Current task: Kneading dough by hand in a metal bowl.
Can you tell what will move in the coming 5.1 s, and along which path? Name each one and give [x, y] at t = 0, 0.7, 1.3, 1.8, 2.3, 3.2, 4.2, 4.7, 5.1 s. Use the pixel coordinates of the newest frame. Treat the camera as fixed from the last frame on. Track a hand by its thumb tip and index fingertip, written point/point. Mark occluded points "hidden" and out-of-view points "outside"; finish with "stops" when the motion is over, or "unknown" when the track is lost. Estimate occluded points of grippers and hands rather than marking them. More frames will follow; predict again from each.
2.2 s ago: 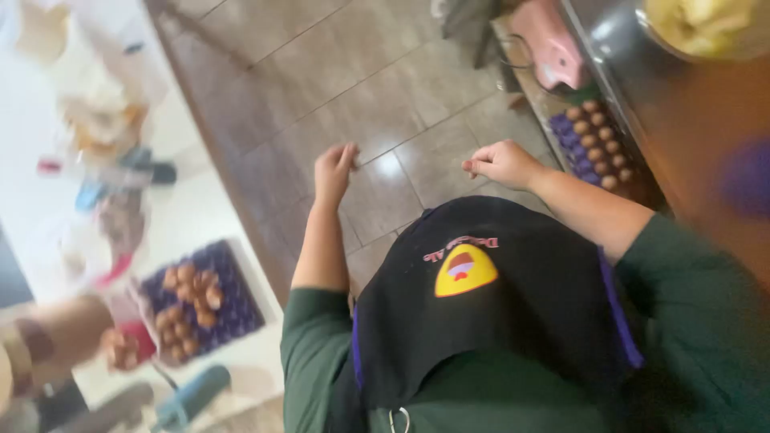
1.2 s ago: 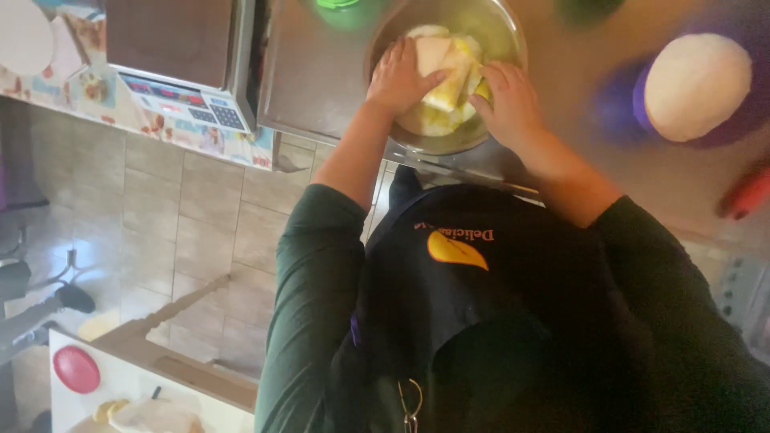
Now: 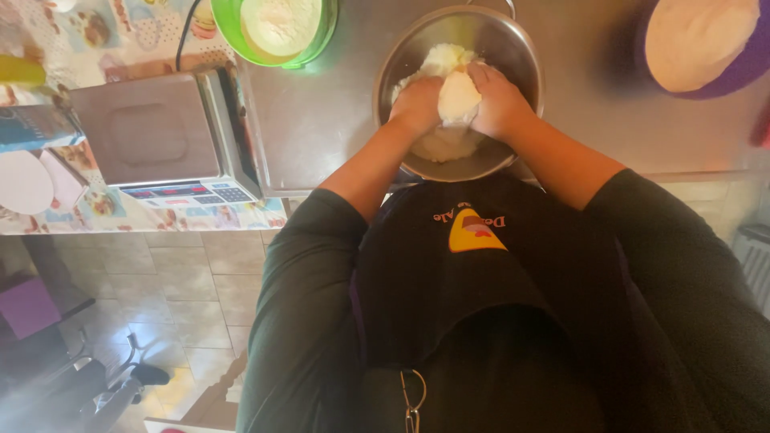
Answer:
pale yellow butter and sugar dough: [455, 91] [449, 89] [451, 96] [450, 102] [447, 107] [445, 107] [442, 97] [439, 100] [436, 105]
left hand: [446, 100]/[439, 98] [449, 141]/[442, 78] [453, 123]/[443, 67] [457, 125]/[446, 63] [454, 123]/[454, 92] [448, 102]/[436, 95] [427, 132]/[417, 89] [413, 103]/[406, 66] [421, 135]/[427, 91]
right hand: [462, 109]/[462, 71] [477, 141]/[466, 71] [453, 70]/[450, 71] [461, 90]/[460, 60] [452, 116]/[463, 76] [449, 98]/[457, 66] [463, 118]/[484, 35] [475, 132]/[473, 99] [444, 165]/[435, 75]

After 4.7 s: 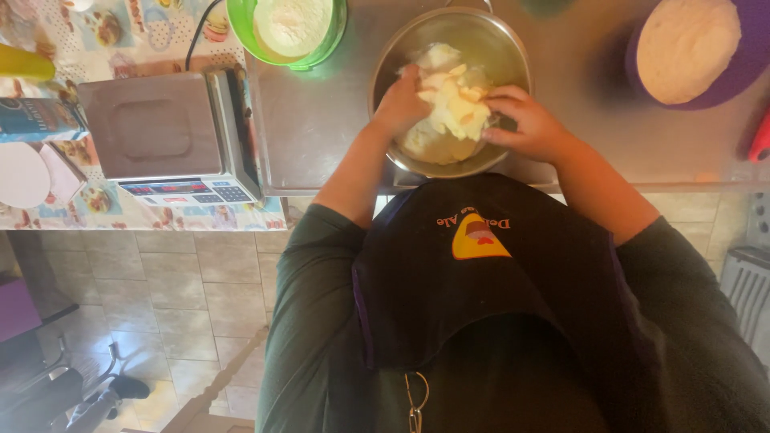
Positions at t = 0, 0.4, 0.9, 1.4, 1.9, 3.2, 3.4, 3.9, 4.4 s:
left hand: [423, 107]/[418, 71] [430, 139]/[437, 96] [419, 110]/[420, 89] [419, 93]/[426, 62] [433, 115]/[452, 82] [450, 131]/[457, 82] [444, 149]/[456, 108] [447, 161]/[448, 112] [451, 109]/[450, 95]
right hand: [486, 136]/[484, 104] [453, 168]/[447, 80] [448, 150]/[460, 77] [453, 141]/[468, 60] [458, 145]/[462, 72] [487, 119]/[496, 95] [479, 130]/[472, 57] [469, 174]/[461, 105] [465, 135]/[472, 94]

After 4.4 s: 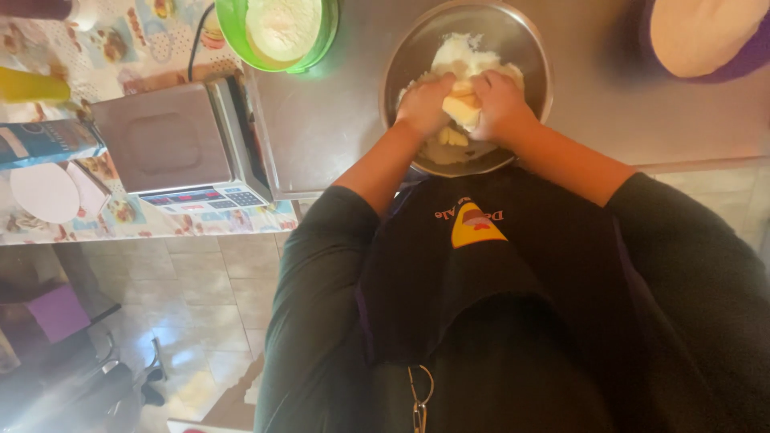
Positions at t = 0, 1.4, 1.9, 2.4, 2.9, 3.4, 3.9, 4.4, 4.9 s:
pale yellow butter and sugar dough: [461, 94] [468, 95] [476, 98] [471, 103] [470, 103] [470, 95] [460, 106] [458, 106] [457, 99]
left hand: [451, 104]/[450, 89] [460, 126]/[468, 87] [467, 99]/[465, 89] [455, 138]/[460, 90] [453, 114]/[451, 97] [448, 98]/[458, 57] [446, 149]/[451, 76] [451, 128]/[447, 102] [443, 91]/[439, 90]
right hand: [470, 128]/[472, 86] [474, 121]/[479, 90] [497, 110]/[494, 94] [495, 134]/[482, 89] [498, 120]/[499, 98] [494, 137]/[478, 84] [479, 154]/[463, 75] [449, 130]/[468, 93] [491, 107]/[472, 82]

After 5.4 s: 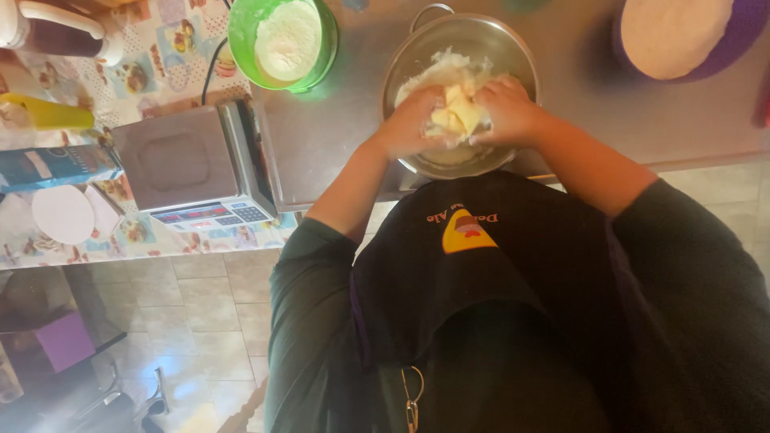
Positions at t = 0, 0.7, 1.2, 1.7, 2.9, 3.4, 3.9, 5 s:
pale yellow butter and sugar dough: [457, 106] [454, 108] [457, 103] [457, 109] [455, 101] [453, 97] [453, 95] [451, 86]
left hand: [449, 143]/[446, 100] [437, 142]/[447, 91] [438, 107]/[442, 102] [434, 129]/[438, 81] [427, 90]/[435, 78] [458, 129]/[446, 79] [445, 131]/[445, 83] [440, 105]/[420, 44]
right hand: [478, 143]/[477, 103] [462, 158]/[463, 91] [457, 143]/[467, 77] [481, 161]/[475, 90] [480, 143]/[482, 106] [469, 140]/[454, 104] [470, 151]/[457, 105] [476, 54]/[475, 66]

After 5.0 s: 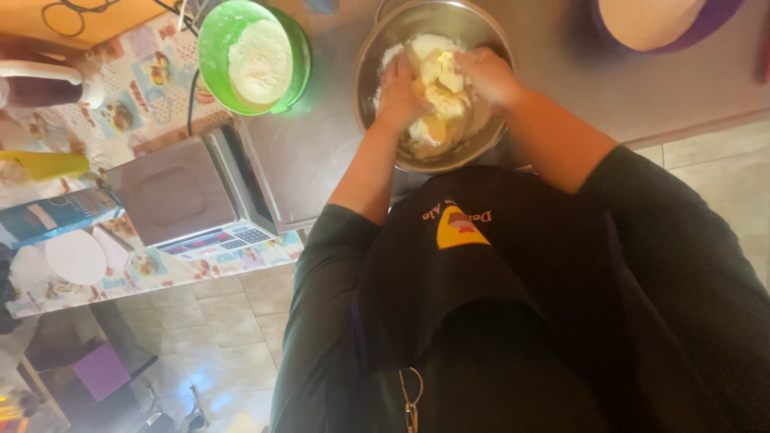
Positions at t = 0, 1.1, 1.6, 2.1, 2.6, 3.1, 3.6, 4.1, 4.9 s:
pale yellow butter and sugar dough: [438, 89] [438, 99] [449, 128] [448, 121] [455, 99] [449, 103] [447, 105] [447, 104] [453, 110]
left hand: [430, 109]/[404, 50] [429, 107]/[437, 58] [448, 172]/[442, 128] [447, 139]/[436, 120] [428, 100]/[438, 65] [441, 144]/[435, 72] [438, 139]/[433, 100] [425, 106]/[428, 91] [450, 143]/[438, 79]
right hand: [459, 56]/[460, 67] [461, 141]/[458, 121] [461, 181]/[456, 117] [469, 122]/[459, 108] [481, 99]/[464, 68] [472, 148]/[461, 88] [462, 125]/[457, 90] [469, 110]/[462, 86] [473, 160]/[457, 82]

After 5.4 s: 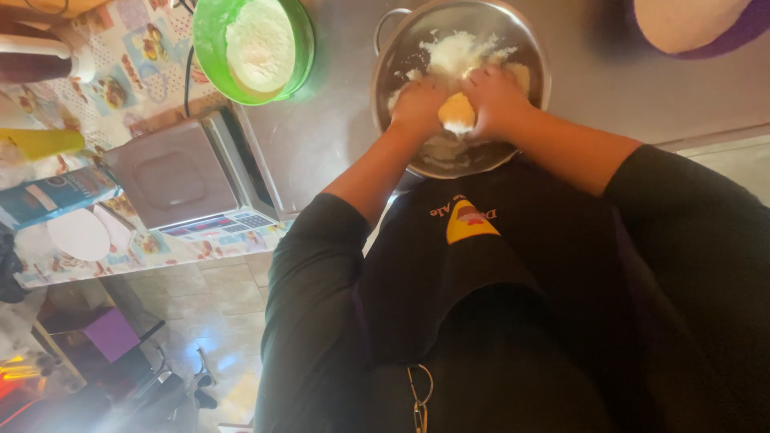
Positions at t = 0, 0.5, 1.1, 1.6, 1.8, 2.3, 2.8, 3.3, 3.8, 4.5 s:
pale yellow butter and sugar dough: [456, 99] [452, 94] [467, 100] [463, 91] [459, 93] [459, 86] [459, 89] [457, 78] [456, 96] [463, 89]
left hand: [445, 128]/[441, 83] [434, 91]/[436, 82] [456, 132]/[460, 60] [453, 132]/[457, 90] [456, 111]/[456, 99] [444, 94]/[443, 53] [427, 113]/[424, 83] [430, 87]/[425, 68] [438, 56]/[447, 65] [475, 127]/[487, 86]
right hand: [466, 140]/[460, 77] [476, 98]/[478, 93] [495, 131]/[479, 48] [474, 118]/[477, 84] [475, 111]/[477, 81] [484, 88]/[482, 73] [494, 129]/[498, 61] [496, 92]/[502, 62] [494, 108]/[486, 78] [537, 49]/[537, 24]

